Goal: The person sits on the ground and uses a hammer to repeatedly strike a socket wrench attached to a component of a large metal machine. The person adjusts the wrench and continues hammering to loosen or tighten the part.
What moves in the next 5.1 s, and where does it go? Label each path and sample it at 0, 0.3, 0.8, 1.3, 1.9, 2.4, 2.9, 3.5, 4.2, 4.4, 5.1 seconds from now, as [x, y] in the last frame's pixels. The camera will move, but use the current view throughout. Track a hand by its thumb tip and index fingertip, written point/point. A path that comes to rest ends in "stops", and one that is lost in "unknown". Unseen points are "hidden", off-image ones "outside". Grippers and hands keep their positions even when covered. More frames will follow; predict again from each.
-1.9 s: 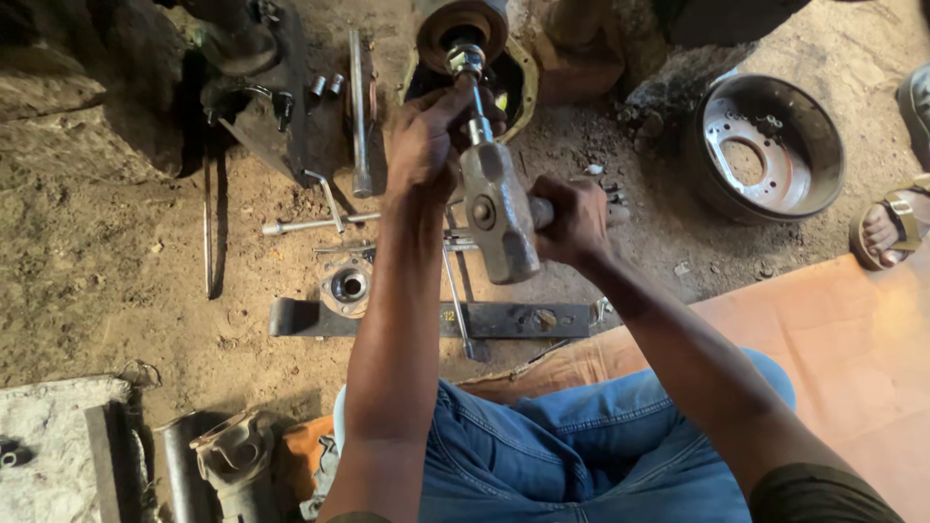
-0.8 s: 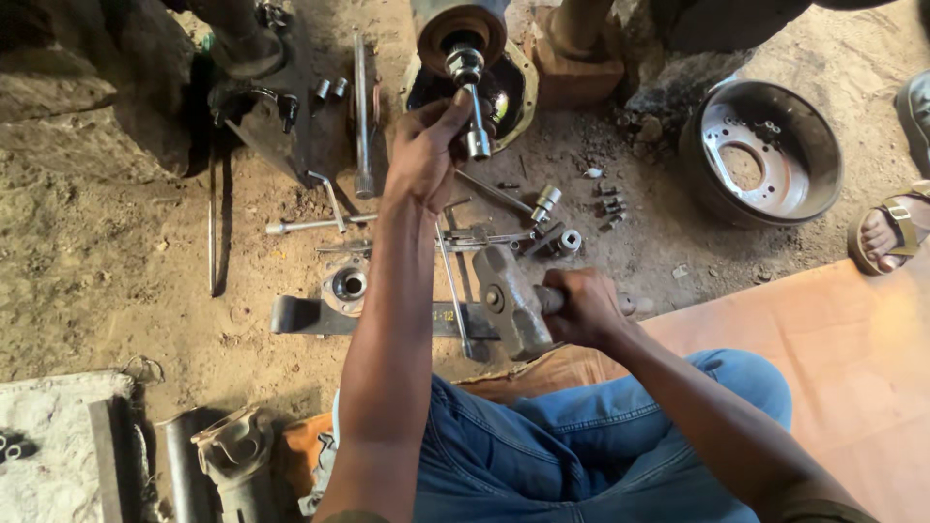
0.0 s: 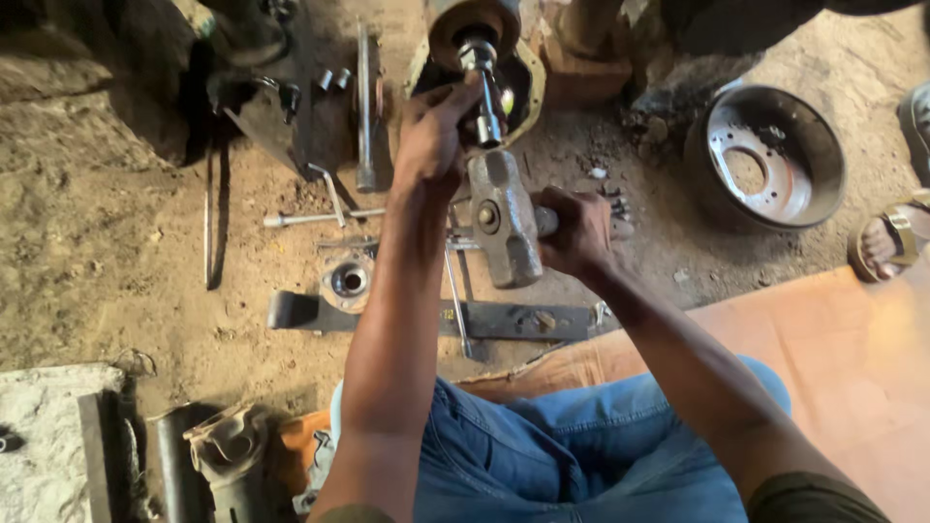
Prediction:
sledgehammer with metal handle: [525, 219] [649, 410] [579, 261] [556, 278] [540, 243] [538, 241] [539, 228] [548, 288] [533, 244] [529, 209] [536, 219]
chrome socket extension bar: [487, 109] [488, 108] [469, 152] [489, 110] [488, 108] [491, 111] [498, 101] [489, 109] [490, 106] stops
left hand: [474, 78]/[479, 83] [475, 75]/[486, 77] [463, 128]/[481, 126] [478, 90]/[493, 93] [478, 81]/[486, 89] [479, 76]/[494, 87] [485, 79]/[491, 83] [477, 86]/[491, 94] [477, 82]/[488, 89] [477, 82]/[490, 90] [485, 75]/[497, 90]
right hand: [524, 242]/[537, 216] [555, 274]/[558, 240] [578, 281]/[590, 259] [555, 288]/[573, 279] [531, 248]/[544, 227] [531, 243]/[546, 222] [542, 256]/[557, 240] [562, 301]/[571, 282] [526, 248]/[542, 226] [512, 224]/[535, 208] [532, 230]/[544, 208]

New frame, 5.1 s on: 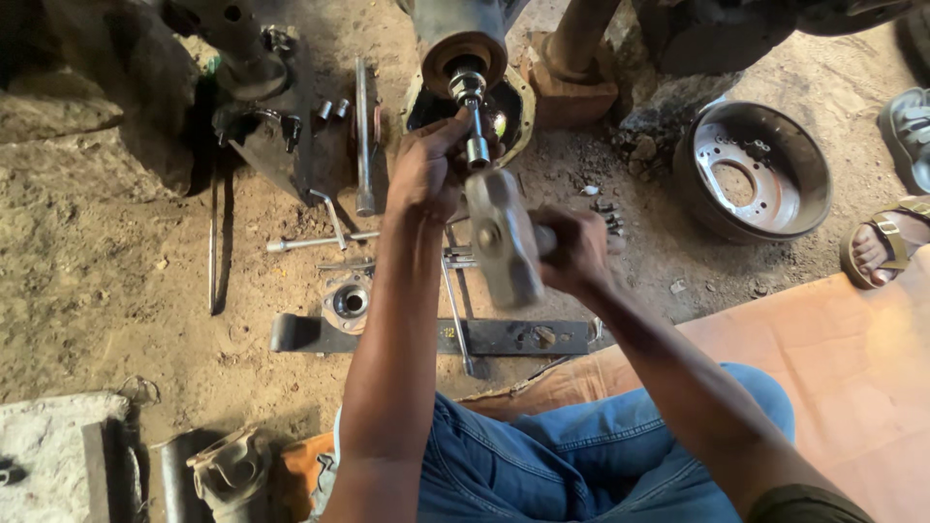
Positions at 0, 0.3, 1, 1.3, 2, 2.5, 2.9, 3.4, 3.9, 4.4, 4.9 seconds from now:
sledgehammer with metal handle: [523, 240] [589, 371] [529, 300] [528, 281] [617, 414] [537, 288] [538, 292] [517, 238] [527, 239] [538, 297] [532, 279]
right hand: [520, 251]/[531, 229] [538, 267]/[544, 248] [544, 309]/[538, 286] [524, 285]/[535, 265] [538, 273]/[541, 259] [534, 304]/[544, 285] [532, 301]/[546, 289] [505, 251]/[516, 229] [524, 271]/[536, 244] [535, 314]/[547, 297] [516, 274]/[529, 263]

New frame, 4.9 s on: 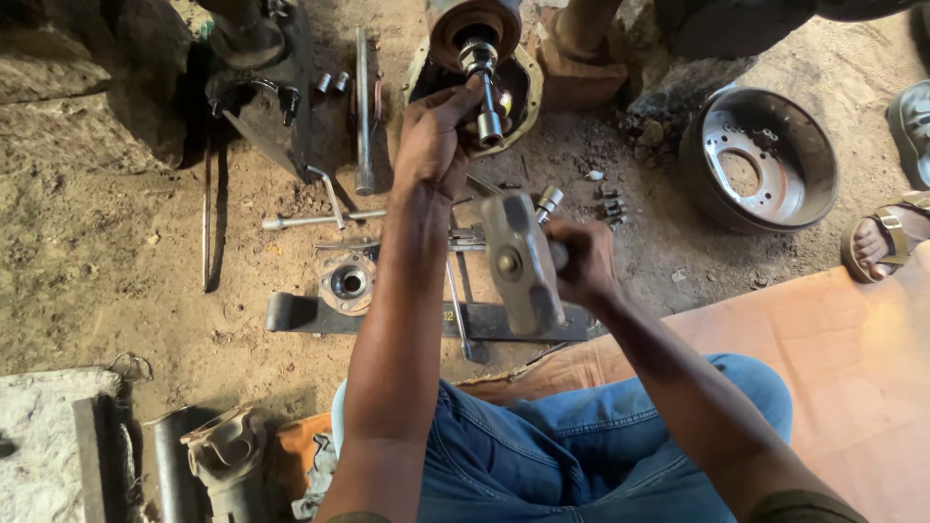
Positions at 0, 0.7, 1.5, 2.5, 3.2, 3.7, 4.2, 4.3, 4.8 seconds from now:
sledgehammer with metal handle: [538, 261] [566, 318] [544, 282] [522, 220] [573, 249] [538, 277] [523, 215] [523, 218] [544, 282]
right hand: [521, 256]/[535, 245] [528, 263]/[541, 244] [544, 292]/[557, 275] [523, 234]/[539, 219] [551, 256]/[556, 241] [537, 282]/[548, 266] [514, 230]/[521, 210] [510, 236]/[525, 220] [527, 262]/[538, 242]

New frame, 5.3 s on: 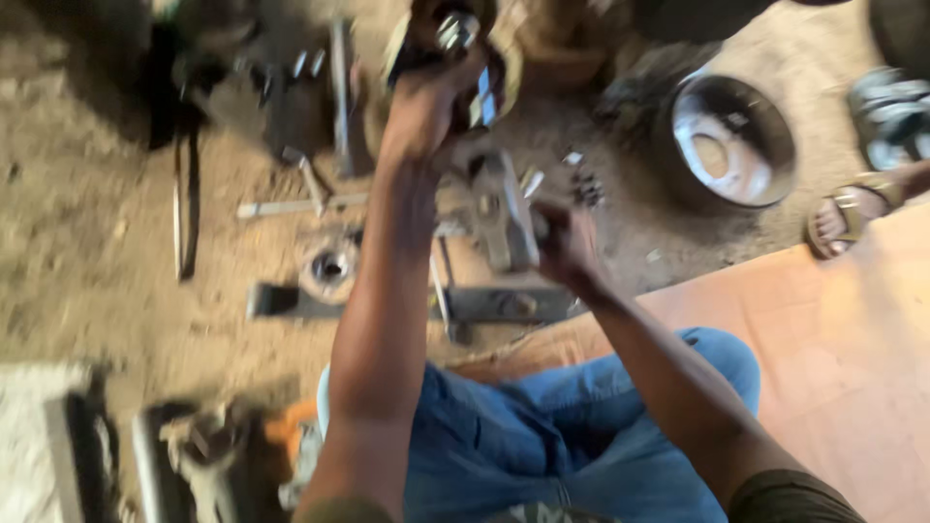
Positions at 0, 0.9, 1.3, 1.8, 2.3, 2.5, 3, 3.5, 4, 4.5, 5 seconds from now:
sledgehammer with metal handle: [517, 216] [517, 218] [509, 199] [553, 314] [527, 254] [522, 265] [508, 198] [537, 278] [537, 245] [509, 201] [509, 204]
chrome socket extension bar: [484, 90] [479, 97] [481, 92] [486, 94] [480, 95] [470, 93] [475, 92] [485, 109] [474, 85] [471, 89] [468, 92]
left hand: [473, 61]/[481, 79] [463, 62]/[473, 75] [473, 65]/[486, 80] [470, 63]/[477, 73] [469, 71]/[478, 82] [459, 56]/[474, 68] [466, 61]/[479, 75] [476, 67]/[486, 70] [458, 58]/[471, 67] [453, 56]/[469, 68] [462, 60]/[475, 75]
right hand: [521, 244]/[529, 217] [504, 225]/[514, 205] [503, 209]/[523, 201] [528, 259]/[532, 245] [525, 271]/[538, 256] [538, 278]/[533, 254] [498, 212]/[517, 198] [519, 256]/[528, 221] [529, 263]/[543, 247] [497, 215]/[518, 204] [508, 210]/[525, 214]

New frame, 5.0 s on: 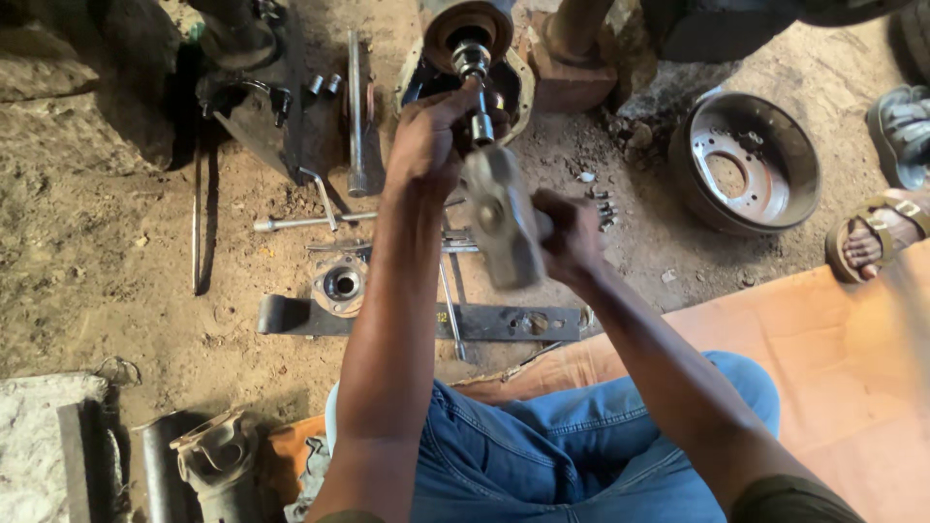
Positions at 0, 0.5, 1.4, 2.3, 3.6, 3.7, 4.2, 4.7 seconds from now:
sledgehammer with metal handle: [520, 219] [508, 212] [518, 235] [537, 233] [635, 415] [681, 429] [534, 298] [500, 346]
chrome socket extension bar: [480, 110] [485, 96] [478, 114] [479, 113] [483, 113] [479, 111] [463, 156] [441, 284]
left hand: [474, 79]/[487, 93] [474, 71]/[486, 78] [469, 79]/[481, 92] [474, 86]/[481, 92] [473, 78]/[490, 86] [471, 83]/[484, 87] [461, 121]/[466, 130] [450, 279]/[438, 264]
right hand: [519, 225]/[537, 229] [516, 248]/[517, 238] [506, 238]/[525, 228] [528, 257]/[546, 239] [617, 258]/[603, 267] [661, 285]/[648, 294] [544, 309]/[552, 296] [530, 357]/[533, 338]

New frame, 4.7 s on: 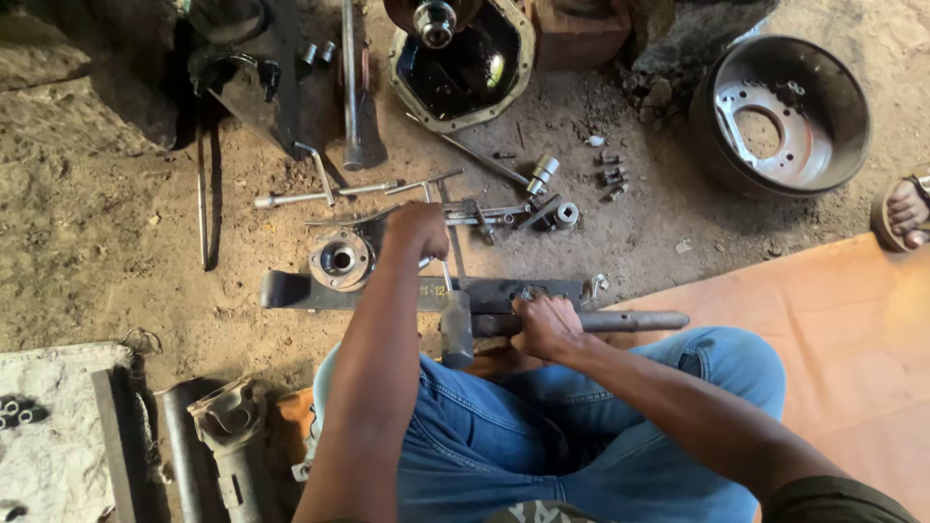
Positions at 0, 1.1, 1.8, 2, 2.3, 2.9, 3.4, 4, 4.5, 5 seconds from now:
chrome socket extension bar: [426, 261] [453, 251] stops
large steel hex nut: [434, 22] [458, 28] [465, 25] [465, 26] [459, 35] [466, 33] [463, 34] [459, 29] [455, 30] [463, 35]
left hand: [443, 256]/[433, 240] [465, 31]/[461, 47] [460, 21]/[469, 42] [459, 19]/[466, 50] [482, 43]/[427, 30] [422, 34]/[463, 72] [433, 25]/[460, 54] [451, 53]/[447, 61] [450, 48]/[442, 57] [416, 27]/[424, 48]

